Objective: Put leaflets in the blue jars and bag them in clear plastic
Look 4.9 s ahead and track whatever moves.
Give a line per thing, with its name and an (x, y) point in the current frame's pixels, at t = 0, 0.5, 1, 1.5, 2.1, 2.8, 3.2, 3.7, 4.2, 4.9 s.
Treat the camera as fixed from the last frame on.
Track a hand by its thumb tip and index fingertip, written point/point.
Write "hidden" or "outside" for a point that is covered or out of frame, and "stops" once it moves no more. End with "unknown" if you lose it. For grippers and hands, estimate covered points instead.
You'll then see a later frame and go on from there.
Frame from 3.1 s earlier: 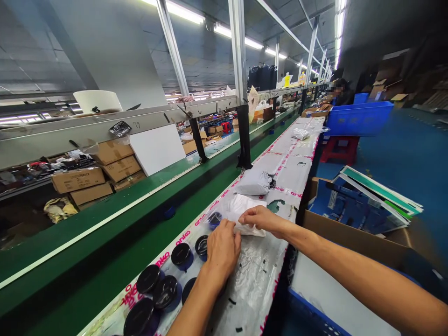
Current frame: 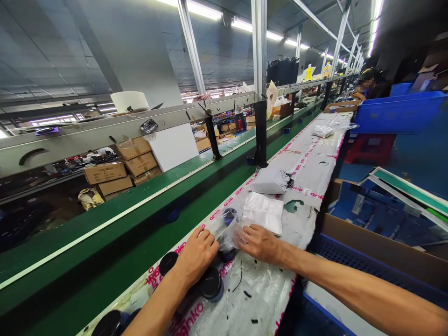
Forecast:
blue jar with black lid: (227, 250) (229, 247) (227, 241) (229, 231) (220, 231) stops
clear plastic bag: (228, 237) (230, 242) (228, 232) (228, 232) (220, 230) (220, 228) stops
clear plastic bag: hidden hidden hidden hidden hidden (250, 217) (249, 220) (255, 219) (261, 199) (239, 241)
left hand: (214, 246)/(213, 252) (220, 254)/(216, 258) (213, 241)/(217, 244) (218, 233)/(214, 237) (207, 229)/(207, 232) (230, 222)/(231, 225) (242, 228)/(244, 231) (252, 217)/(249, 224) (250, 218)/(246, 224) (236, 232)/(236, 233)
right hand: (240, 243)/(236, 243) (242, 249)/(245, 252) (241, 245)/(239, 247) (240, 229)/(241, 232) (231, 219)/(231, 220) (253, 226)/(254, 222) (259, 224)/(255, 225) (260, 221)/(260, 225) (283, 190)/(283, 191) (241, 241)/(237, 237)

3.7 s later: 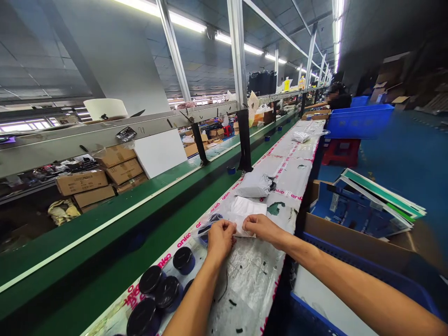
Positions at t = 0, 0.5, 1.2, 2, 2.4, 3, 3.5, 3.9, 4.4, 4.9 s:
blue jar with black lid: (189, 290) (189, 290) (189, 290) (189, 290) (189, 290) (189, 290) (197, 307) (198, 302) (195, 306) (197, 298)
clear plastic bag: (239, 225) (245, 205) (221, 250) (200, 266) (199, 268) (198, 284) (200, 292) (201, 291) (198, 297) (201, 296)
left hand: (237, 222)/(234, 230) (236, 223)/(231, 230) (218, 240)/(219, 241) (191, 261)/(192, 271) (174, 290)/(178, 293) (176, 316)/(182, 313) (178, 326)/(186, 315) (181, 326)/(188, 320) (180, 326)/(186, 323) (185, 322)/(190, 328)
right hand: (244, 226)/(245, 230) (263, 195)/(264, 196) (222, 250)/(220, 246) (205, 257)/(211, 254) (211, 267)/(210, 269) (213, 287)/(209, 290) (216, 293)/(218, 296) (217, 296)/(219, 298) (211, 307)/(209, 312) (218, 300)/(219, 307)

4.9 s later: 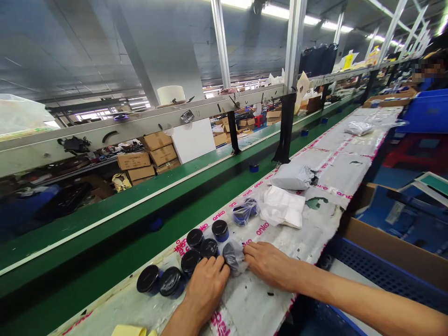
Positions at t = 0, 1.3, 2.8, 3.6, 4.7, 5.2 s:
blue jar with black lid: (233, 256) (241, 231) hidden hidden hidden hidden
clear plastic bag: (234, 257) (239, 229) hidden hidden hidden hidden
clear plastic bag: hidden hidden (275, 213) (308, 181) (220, 202) (214, 211)
left hand: (221, 271)/(225, 277) (228, 234)/(231, 239) (274, 210)/(270, 212) (263, 211)/(260, 206) (209, 214)/(213, 213) (207, 220)/(206, 222)
right hand: (250, 263)/(250, 269) (253, 239)/(245, 228) (276, 210)/(279, 212) (322, 183)/(327, 183) (224, 203)/(222, 208) (221, 213)/(221, 214)

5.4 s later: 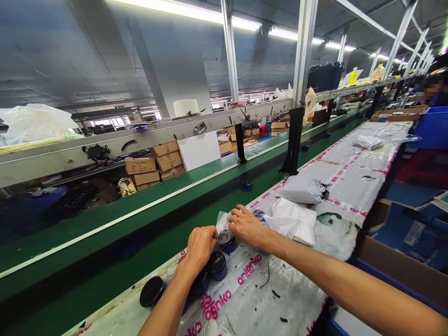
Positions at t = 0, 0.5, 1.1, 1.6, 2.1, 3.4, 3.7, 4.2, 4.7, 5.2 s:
blue jar with black lid: (227, 242) (227, 242) (228, 240) (226, 239) (223, 225) (223, 229) (224, 231) (234, 234) (244, 236) (238, 235)
clear plastic bag: (223, 226) (227, 234) (227, 235) (226, 235) (223, 223) (222, 227) (223, 229) (234, 231) (244, 231) (238, 233)
left hand: (218, 237)/(214, 239) (217, 240)/(217, 247) (218, 245)/(217, 248) (218, 240)/(217, 247) (219, 223)/(215, 226) (218, 219)/(216, 225) (227, 244)/(225, 221) (230, 224)/(229, 229) (250, 219)/(246, 219) (279, 226)/(275, 233)
right hand: (232, 229)/(233, 230) (238, 244)/(239, 237) (241, 250)/(239, 245) (241, 251)/(241, 255) (227, 222)/(232, 227) (228, 237)/(227, 230) (229, 234)/(225, 234) (283, 215)/(284, 212) (279, 232)/(279, 224) (279, 231)/(281, 233)

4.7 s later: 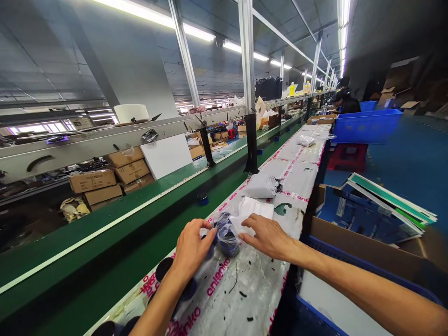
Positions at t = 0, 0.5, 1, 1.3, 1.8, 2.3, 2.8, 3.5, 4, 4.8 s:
clear plastic bag: (209, 243) (202, 250) stops
clear plastic bag: (242, 226) (239, 234) (237, 231) (226, 226) (170, 266) (140, 302) (155, 273) (161, 269) (159, 267) (182, 262)
left hand: (213, 229)/(210, 229) (240, 230)/(238, 237) (222, 235)/(219, 240) (184, 245)/(186, 238) (134, 281)/(130, 307) (147, 298)/(153, 305) (145, 288)/(152, 289) (163, 297)/(167, 300) (162, 290)/(167, 289) (169, 299)/(173, 300)
right hand: (242, 235)/(242, 226) (241, 234)/(244, 235) (247, 223)/(250, 226) (241, 216)/(242, 211) (179, 259)/(185, 252) (142, 317)/(154, 307) (177, 259)/(178, 260) (186, 264)/(185, 268) (182, 259)/(184, 260) (201, 279)/(195, 280)

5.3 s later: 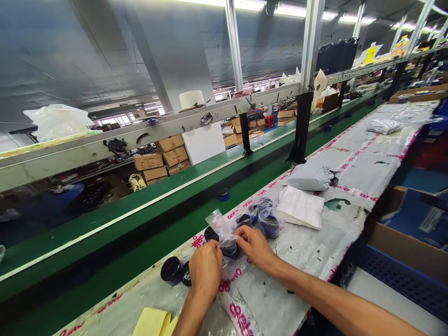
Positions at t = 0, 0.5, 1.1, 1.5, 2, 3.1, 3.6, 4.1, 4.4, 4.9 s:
blue jar with black lid: (230, 249) (237, 269) (245, 263) (245, 263) (244, 261) (248, 251) (244, 250) stops
clear plastic bag: (222, 230) (220, 226) (222, 239) (236, 249) (240, 255) (229, 277) (209, 278) (204, 287) (202, 286) (206, 277)
left hand: (217, 249)/(219, 251) (224, 247)/(226, 248) (219, 258)/(221, 255) (230, 272)/(234, 271) (228, 278)/(236, 279) (209, 250)/(216, 252) (195, 276)/(186, 257) (184, 282)/(187, 277) (169, 287)/(189, 273) (182, 290)/(184, 284)
right hand: (237, 238)/(236, 242) (236, 243)/(231, 244) (242, 236)/(240, 238) (257, 251)/(252, 253) (261, 265)/(259, 268) (251, 245)/(244, 240) (223, 265)/(233, 269) (213, 288)/(229, 285) (213, 277)/(226, 273) (214, 274)/(219, 249)

